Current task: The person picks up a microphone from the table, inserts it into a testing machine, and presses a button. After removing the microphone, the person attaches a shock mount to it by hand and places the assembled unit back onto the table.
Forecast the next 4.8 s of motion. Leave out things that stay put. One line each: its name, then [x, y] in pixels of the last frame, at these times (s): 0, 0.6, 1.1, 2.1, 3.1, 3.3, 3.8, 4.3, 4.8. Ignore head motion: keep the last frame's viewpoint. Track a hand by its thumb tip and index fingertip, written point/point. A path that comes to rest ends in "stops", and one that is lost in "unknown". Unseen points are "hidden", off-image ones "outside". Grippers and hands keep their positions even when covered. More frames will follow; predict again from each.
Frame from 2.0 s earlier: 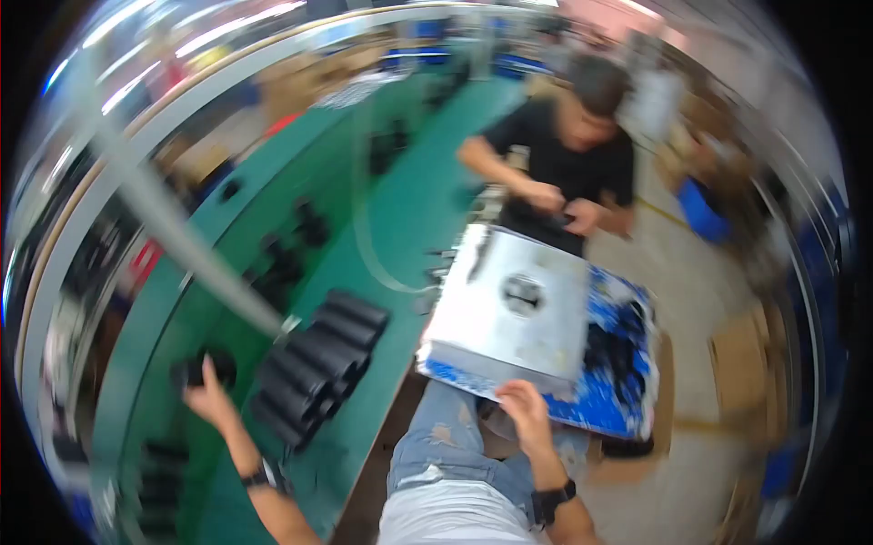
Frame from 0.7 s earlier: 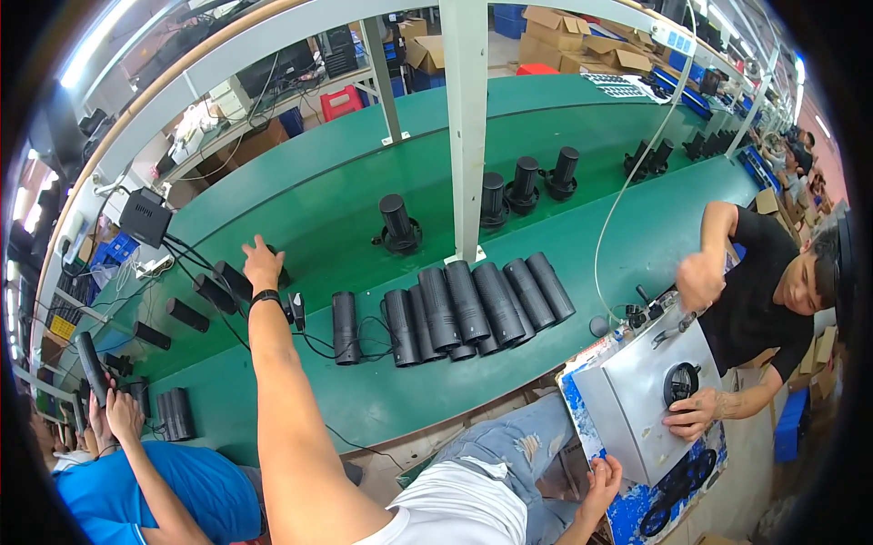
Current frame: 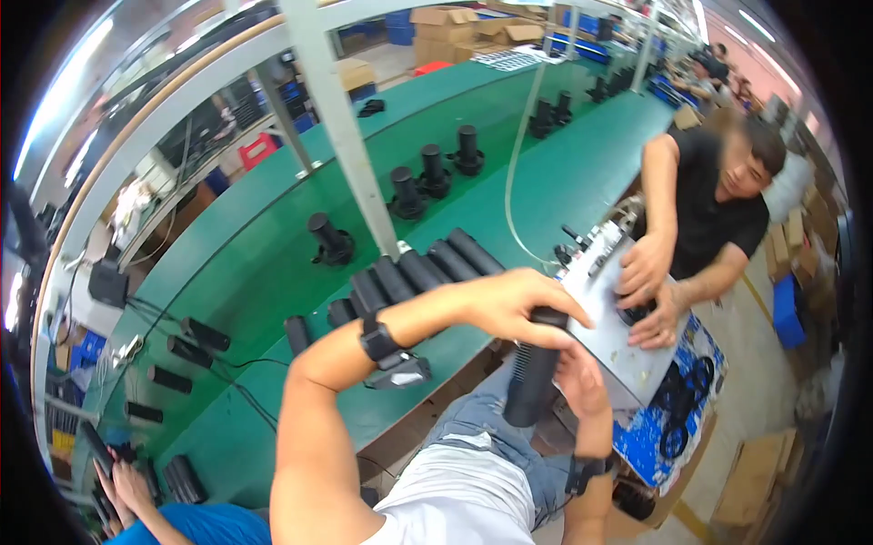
black cylindrical microphone: [535, 368] [650, 391] [691, 312] [664, 294] [676, 289] [686, 269] [632, 348] [616, 378] [550, 363]
black ring shock mount: [636, 308] [636, 308] [636, 308] [636, 308] [655, 295] [655, 286] [585, 377] [562, 405] [536, 386]
left hand: [563, 341]/[584, 319] [606, 387]/[620, 385] [590, 354]/[597, 336] [582, 299]/[587, 296] [571, 226]/[568, 208] [596, 285]/[602, 224] [586, 408]/[586, 304] [557, 377]/[591, 381] [538, 400]/[552, 347]
right hand: [590, 367]/[551, 342] [699, 387]/[687, 355] [705, 295]/[718, 285] [656, 269]/[671, 274] [683, 264]/[689, 265] [687, 233]/[690, 231] [654, 337]/[661, 288] [654, 384]/[667, 310] [529, 386]/[571, 323]

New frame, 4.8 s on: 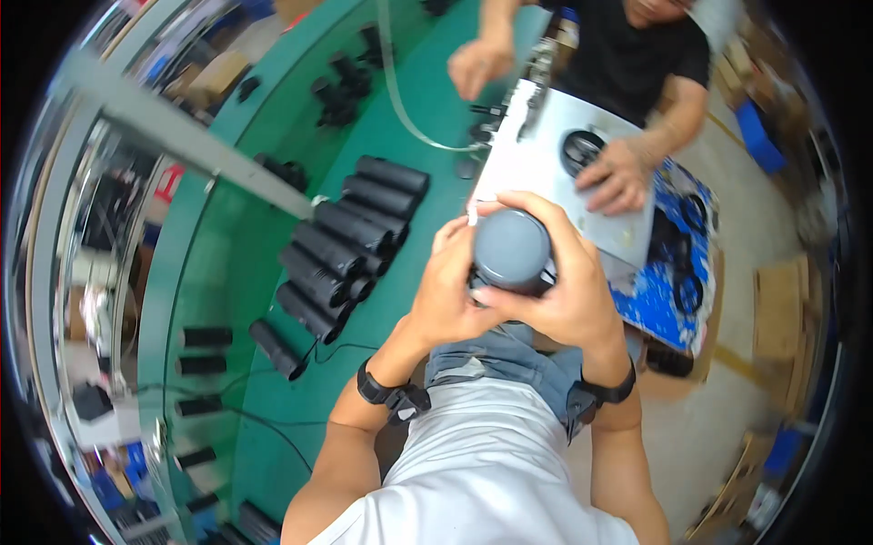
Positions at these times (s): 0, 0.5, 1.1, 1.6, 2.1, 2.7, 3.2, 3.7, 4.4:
black cylindrical microphone: [511, 251] [231, 254] [250, 229] stops
black cylindrical microphone: [206, 337] [206, 337] [203, 333] [206, 292] [605, 230] [636, 182] [603, 136] [596, 131] [596, 141]
black ring shock mount: [507, 281] [250, 252] [266, 237] stops
left hand: [512, 301]/[503, 232] [238, 246]/[218, 260] [196, 315]/[178, 322] [224, 208]/[242, 187] [558, 282]/[559, 242] [549, 256]/[579, 280] [541, 290]/[559, 299] [548, 300]/[563, 310] [474, 94]/[472, 89]
right hand: [487, 293]/[509, 196] [561, 271]/[564, 231] [600, 300]/[605, 275] [591, 273]/[590, 238] [628, 217]/[605, 191] [646, 167]/[662, 145] [592, 125]/[614, 118] [588, 134]/[587, 112] [589, 134]/[596, 122]

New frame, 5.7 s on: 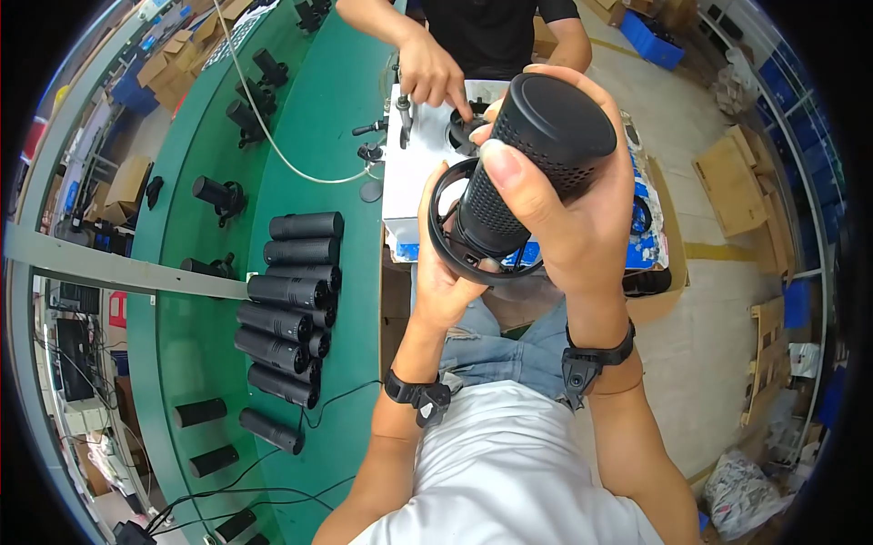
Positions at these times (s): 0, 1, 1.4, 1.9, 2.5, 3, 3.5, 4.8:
black cylindrical microphone: [529, 163] [524, 182] [528, 202] [516, 187] [534, 213] [497, 216] [462, 205] [204, 300]
black cylindrical microphone: [201, 411] [201, 411] [201, 411] [201, 411] [201, 411] [201, 411] [201, 411] [192, 370]
black ring shock mount: [484, 222] [482, 254] [481, 271] [483, 273] [481, 277] [467, 289] [455, 273] [221, 302]
left hand: [501, 264]/[437, 174] [475, 276]/[438, 184] [495, 311]/[462, 181] [524, 318]/[479, 203] [505, 317]/[462, 200] [402, 252]/[477, 230] [360, 279]/[352, 238] [178, 362]/[163, 366]
right hand: [498, 158]/[532, 73] [491, 204]/[547, 95] [495, 220]/[546, 114] [485, 228]/[528, 122] [508, 240]/[542, 123] [522, 237]/[506, 108] [400, 271]/[404, 149] [497, 287]/[490, 263]

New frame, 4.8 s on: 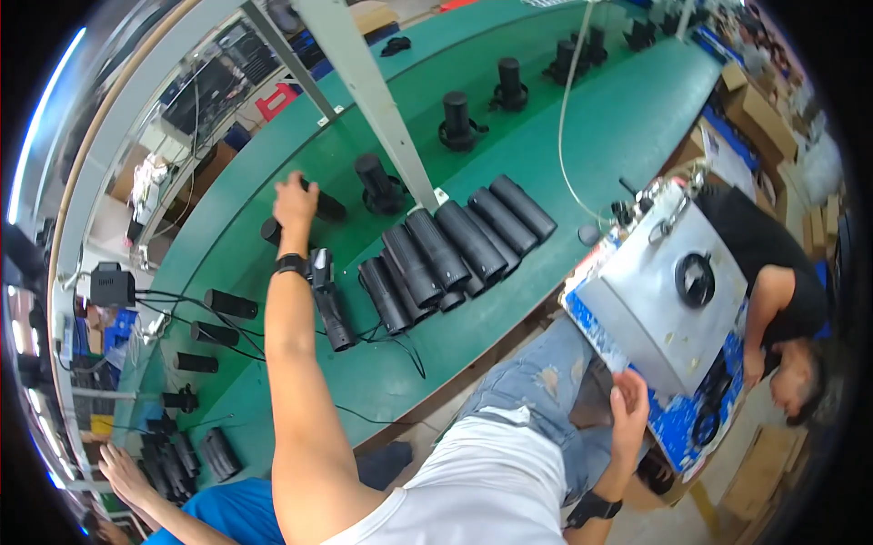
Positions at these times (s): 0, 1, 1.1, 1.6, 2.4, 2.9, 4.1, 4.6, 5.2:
black cylindrical microphone: [322, 203] [698, 397] [699, 396] [733, 273] [716, 266] [758, 267] [681, 367] [699, 377] [700, 388]
black ring shock mount: [694, 279] [694, 279] [694, 279] [694, 279] [694, 279] [738, 262] [627, 401] [640, 404] [640, 401]
left hand: [315, 185]/[298, 174] [628, 351]/[634, 411] [629, 352]/[636, 412] [606, 375]/[609, 389] [638, 191]/[627, 183] [625, 190]/[619, 172] [610, 339]/[641, 352] [613, 393]/[642, 358] [617, 404]/[641, 353]
right hand: [615, 392]/[625, 372] [730, 435]/[733, 370] [729, 439]/[735, 375] [733, 265]/[755, 255] [708, 256]/[735, 263] [773, 257]/[793, 265] [685, 417]/[734, 319] [680, 403]/[760, 347] [691, 414]/[759, 363]

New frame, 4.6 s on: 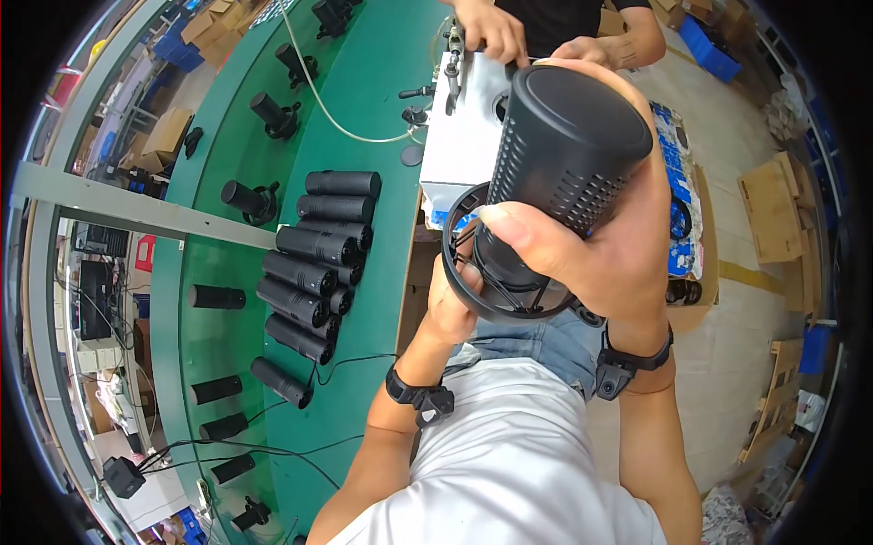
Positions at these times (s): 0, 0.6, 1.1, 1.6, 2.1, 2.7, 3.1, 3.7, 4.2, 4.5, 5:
black cylindrical microphone: [557, 177] [585, 189] [578, 197] [565, 196] [263, 204] [229, 308] [220, 292] stops
black cylindrical microphone: [218, 297] [218, 297] [218, 297] [218, 297] [218, 297] [218, 297] [190, 272] [171, 319] [556, 216] [605, 248] [546, 94]
black ring shock mount: [507, 259] [514, 256] [524, 266] [521, 274] [283, 220] [240, 307] [239, 301] [238, 293] stops
left hand: [468, 272]/[493, 213] [499, 277]/[503, 209] [495, 298]/[522, 222] [463, 277]/[484, 218] [279, 229]/[238, 208] [217, 298]/[201, 321] [221, 246]/[195, 239] [177, 271]/[199, 253] [514, 261]/[508, 220] [508, 233]/[563, 267] [484, 250]/[503, 251]
right hand: [494, 226]/[545, 71] [524, 226]/[577, 89] [560, 225]/[559, 89] [553, 243]/[564, 88] [440, 292]/[433, 194] [551, 246]/[552, 214] [573, 229]/[580, 200] [473, 255]/[456, 230] [565, 194]/[543, 172] [675, 236]/[633, 162] [515, 68]/[522, 45]

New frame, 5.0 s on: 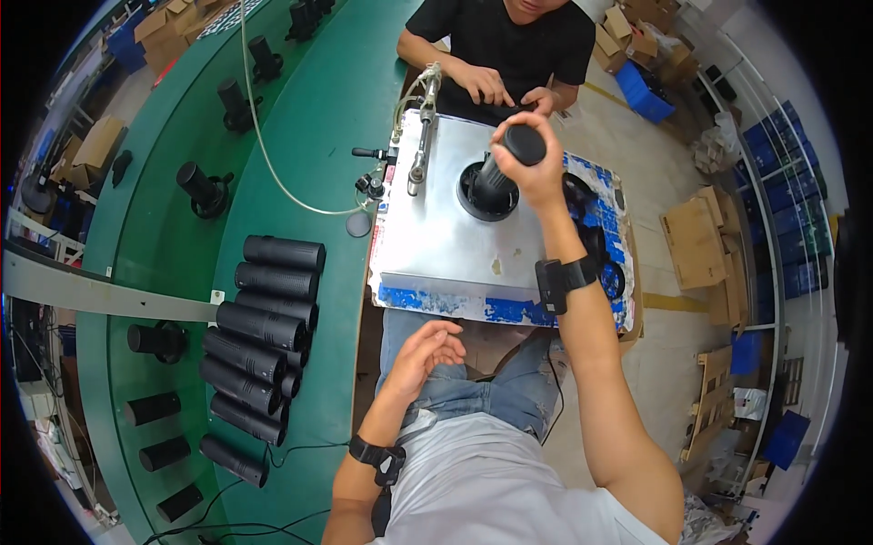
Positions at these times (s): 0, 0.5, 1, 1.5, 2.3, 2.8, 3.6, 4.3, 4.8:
black cylindrical microphone: [507, 166] [507, 168] [508, 175] [512, 177] [511, 173] [502, 162] [610, 219] [627, 325] [629, 335]
black ring shock mount: [487, 192] [487, 192] [487, 192] [487, 192] [487, 192] [483, 185] [573, 243] [582, 349] [580, 364]
left hand: [441, 332]/[458, 330] [433, 287]/[449, 283] [388, 158]/[394, 155] [380, 141]/[376, 136] [367, 155]/[359, 156] [352, 160]/[337, 143] [400, 171]/[404, 157] [551, 347]/[562, 278] [552, 356]/[552, 286]
right hand: [494, 151]/[507, 127] [491, 156]/[501, 133] [492, 168]/[500, 143] [494, 160]/[513, 144] [493, 164]/[502, 145] [489, 143]/[501, 132] [662, 231]/[651, 161] [690, 377]/[693, 291] [682, 393]/[680, 305]

